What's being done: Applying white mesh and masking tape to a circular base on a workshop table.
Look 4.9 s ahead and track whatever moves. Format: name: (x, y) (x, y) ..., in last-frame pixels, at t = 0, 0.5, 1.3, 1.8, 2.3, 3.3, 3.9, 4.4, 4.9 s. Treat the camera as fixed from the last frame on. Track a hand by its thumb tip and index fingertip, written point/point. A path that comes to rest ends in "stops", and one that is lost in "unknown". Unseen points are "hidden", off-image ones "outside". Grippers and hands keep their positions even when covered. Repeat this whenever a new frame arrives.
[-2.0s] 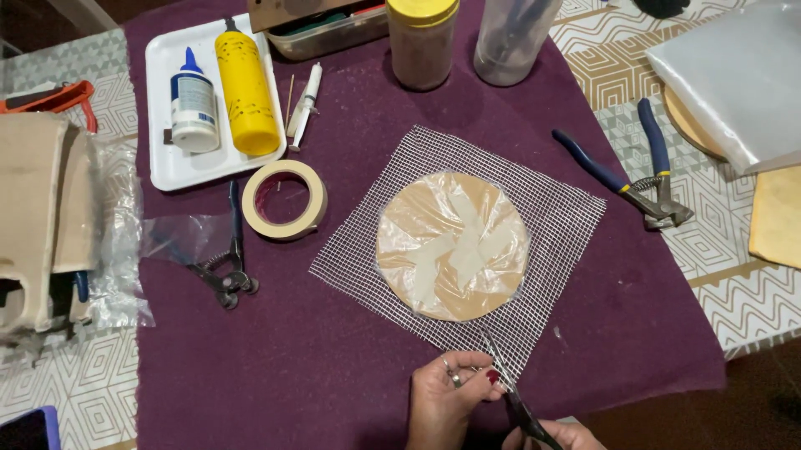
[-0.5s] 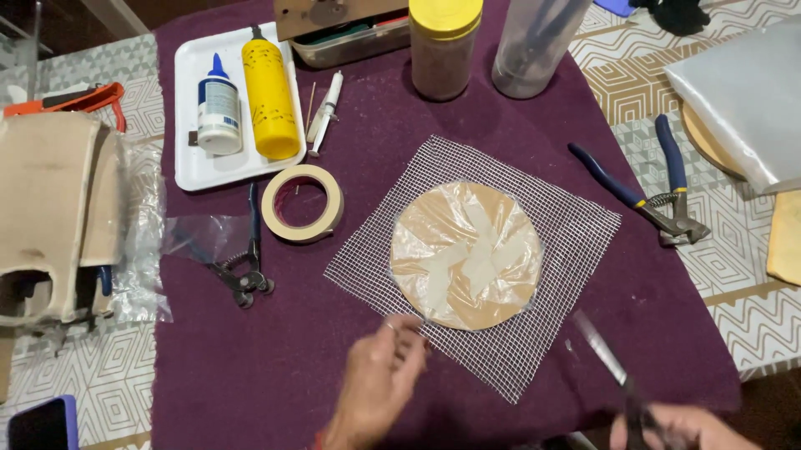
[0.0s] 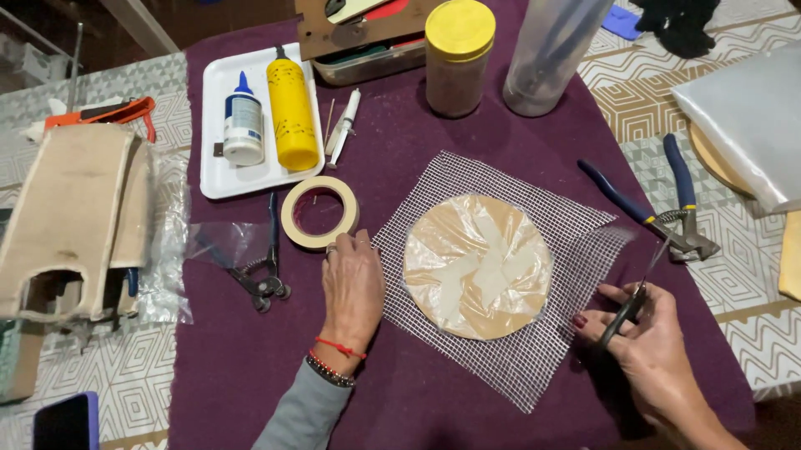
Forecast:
black-handled scissors: (633, 304) (588, 211) (591, 218) (555, 335) (529, 419) (521, 402) (522, 403) (625, 332) (611, 169)
white mesh square: (488, 275) (478, 266) (481, 246) stops
plastic-wrapped round wooden base: (478, 266) (473, 262) (484, 239) stops
left hand: (372, 253)/(364, 242) (370, 294)/(369, 297) (472, 359)/(464, 345) (494, 372)/(475, 341) (495, 377)/(480, 346) (499, 379)/(487, 346) (498, 379)/(486, 347) (475, 357)/(469, 338) (479, 354)/(463, 333)
right hand: (593, 324)/(628, 287) (587, 244)/(585, 214) (576, 239)/(554, 253) unknown

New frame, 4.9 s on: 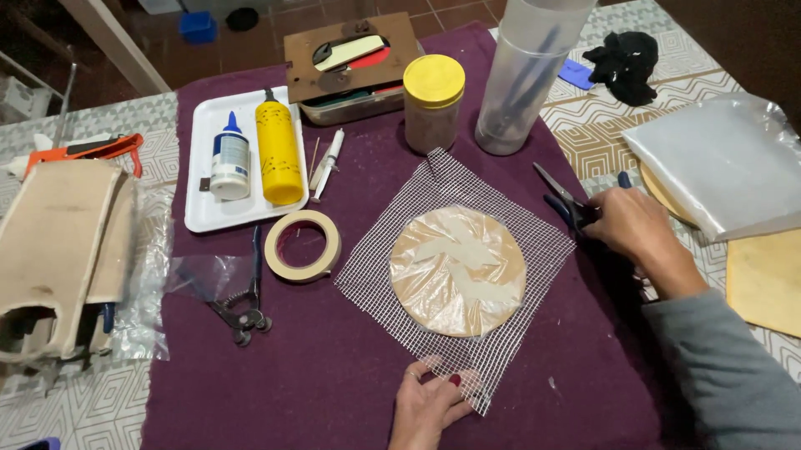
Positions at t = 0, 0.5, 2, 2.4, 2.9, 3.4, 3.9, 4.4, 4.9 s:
black-handled scissors: (569, 206) (565, 236) stops
white mesh square: (456, 275) (452, 277) (422, 361) (411, 358) (414, 360) (411, 360) (414, 364) (417, 364) (410, 363)
plastic-wrapped round wooden base: (458, 271) (460, 271) (417, 371) stops
left hand: (453, 383)/(438, 363) (436, 374)/(424, 354) (333, 426)/(304, 396) outside outside (368, 449)/(360, 443) (388, 427)/(371, 415) (380, 412)/(375, 400) (379, 410)/(369, 403)
right hand: (590, 233)/(589, 210) (501, 232)/(531, 198) outside/(444, 380) outside/(448, 381) outside/(450, 382) outside/(447, 386) outside/(446, 389) outside/(447, 391) outside/(429, 435)

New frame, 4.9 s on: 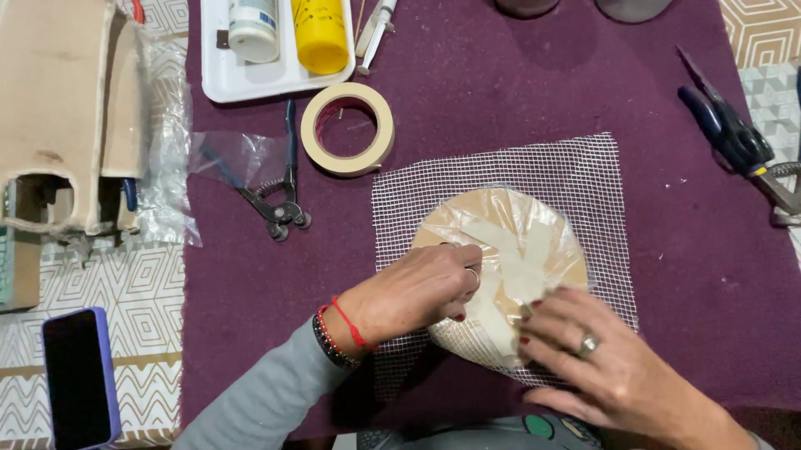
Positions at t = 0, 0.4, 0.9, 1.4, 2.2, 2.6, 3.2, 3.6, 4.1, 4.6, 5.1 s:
left hand: (462, 311)/(451, 302) (454, 298)/(446, 304) (488, 400)/(474, 343) (464, 341)/(462, 346) (516, 424)/(532, 391) (504, 419)/(526, 390) (497, 399)/(535, 374) (507, 394)/(543, 362) (503, 389)/(547, 366) (511, 413)/(548, 367) (510, 417)/(520, 371)
right hand: (524, 396)/(516, 342) (518, 388)/(507, 367) (508, 356)/(511, 347) (506, 353)/(520, 347) (510, 352)/(528, 343) (509, 343)/(528, 339) (622, 387)/(611, 339) (634, 357)/(622, 351) (605, 365)/(609, 363) (543, 314)/(552, 313) (529, 318)/(543, 305)

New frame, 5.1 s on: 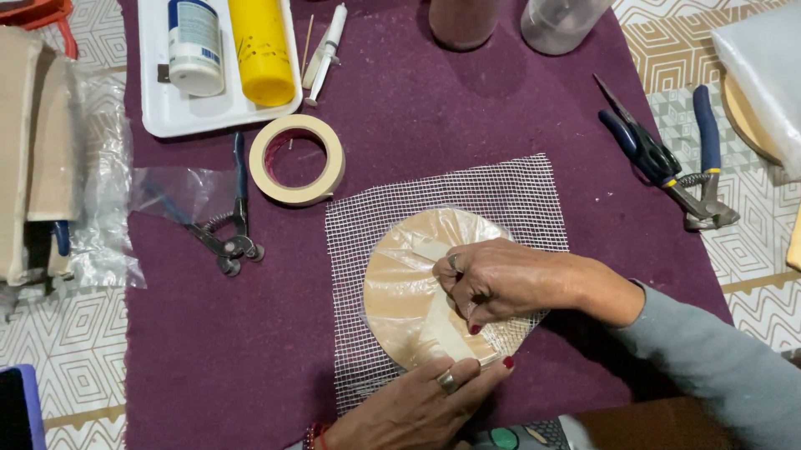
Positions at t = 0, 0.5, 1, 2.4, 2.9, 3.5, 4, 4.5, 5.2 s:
masking tape roll: (297, 160) (297, 160) (297, 160) (297, 160) (297, 160) (292, 160) (281, 225) (356, 303) (323, 305)
left hand: (467, 434)/(472, 385) (479, 445)/(496, 378) (458, 397)/(498, 371) (456, 356)/(440, 365) (445, 359)/(437, 363) (285, 218)/(300, 184) (335, 268)/(319, 252) (402, 340)/(388, 323) (380, 325)/(379, 289)
right hand: (473, 332)/(483, 318) (470, 327)/(478, 315) (516, 295)/(502, 276) (486, 352)/(476, 342) (479, 302)/(475, 273) (455, 286)/(452, 258) (423, 305)/(435, 247) (413, 329)/(407, 284) (417, 320)/(418, 315)

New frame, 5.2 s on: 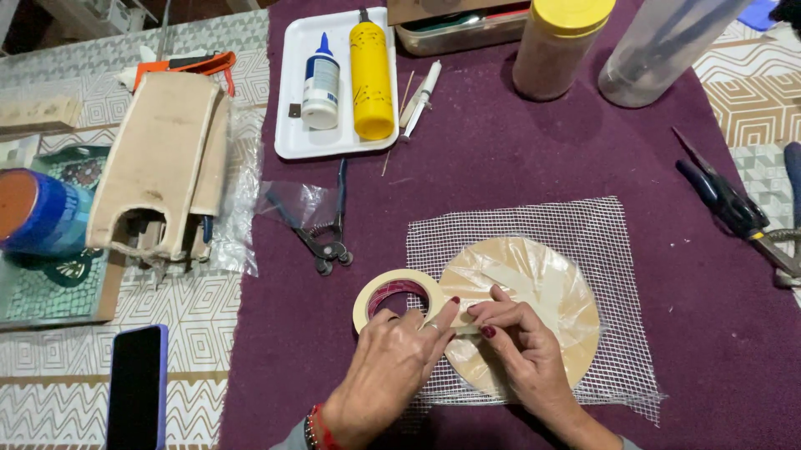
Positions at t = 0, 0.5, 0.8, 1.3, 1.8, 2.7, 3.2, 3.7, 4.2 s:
masking tape roll: (399, 309) (392, 299) (388, 303) (422, 302) (411, 298) (391, 229) stops
strip of masking tape: (461, 321) (464, 317) (469, 310) hidden hidden (513, 301) (531, 355) (513, 388) (510, 391)
left hand: (448, 334)/(450, 303) (439, 317)/(436, 303) (431, 322)/(440, 295) (476, 325)/(467, 324) (462, 301)/(455, 296) outside/(550, 438) outside/(543, 427) outside/(547, 432) outside/(551, 425)
right hand: (483, 335)/(485, 330) (496, 327)/(495, 315) (489, 328)/(496, 289) (490, 333)/(482, 321) (485, 338)/(482, 324) (526, 305)/(511, 279) (545, 359)/(524, 343) (526, 385)/(497, 318) (518, 390)/(502, 345)

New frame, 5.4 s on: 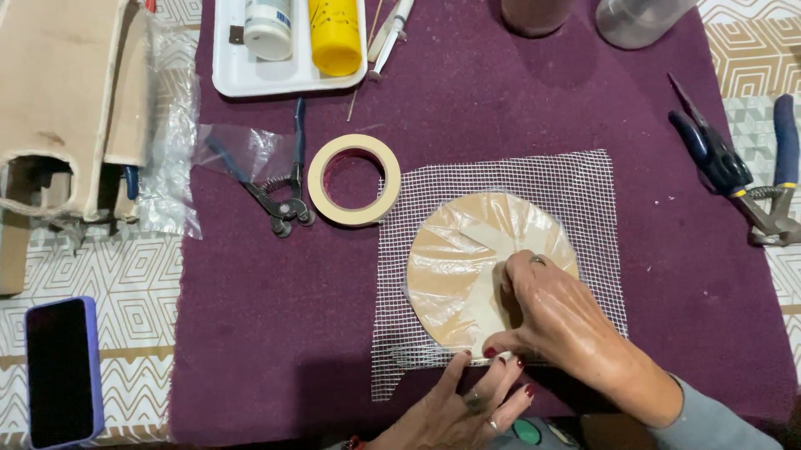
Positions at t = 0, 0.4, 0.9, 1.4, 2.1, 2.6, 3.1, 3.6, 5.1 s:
white mesh square: (498, 265) (493, 267) (494, 268) (496, 267) (497, 266) (499, 262) (496, 265) (498, 266) (485, 276)
strip of masking tape: (491, 355) (505, 355) (510, 352) (508, 352) (504, 352) (503, 350) (502, 349) (504, 349) (485, 363)
left hand: (495, 406)/(522, 385) (494, 406)/(522, 387) (493, 406)/(524, 390) (495, 403)/(502, 386) (487, 395)/(484, 394) (484, 403)/(480, 391) (481, 386)/(472, 390) (482, 425)/(488, 358) (484, 337)/(488, 242)
right hand: (492, 352)/(510, 299) (512, 348)/(525, 265) (542, 345)/(552, 279) (511, 403)/(502, 346) (510, 391)/(511, 358) (507, 372)/(502, 352) (515, 374)/(514, 352) (525, 384)/(510, 361) (515, 253)/(502, 208)

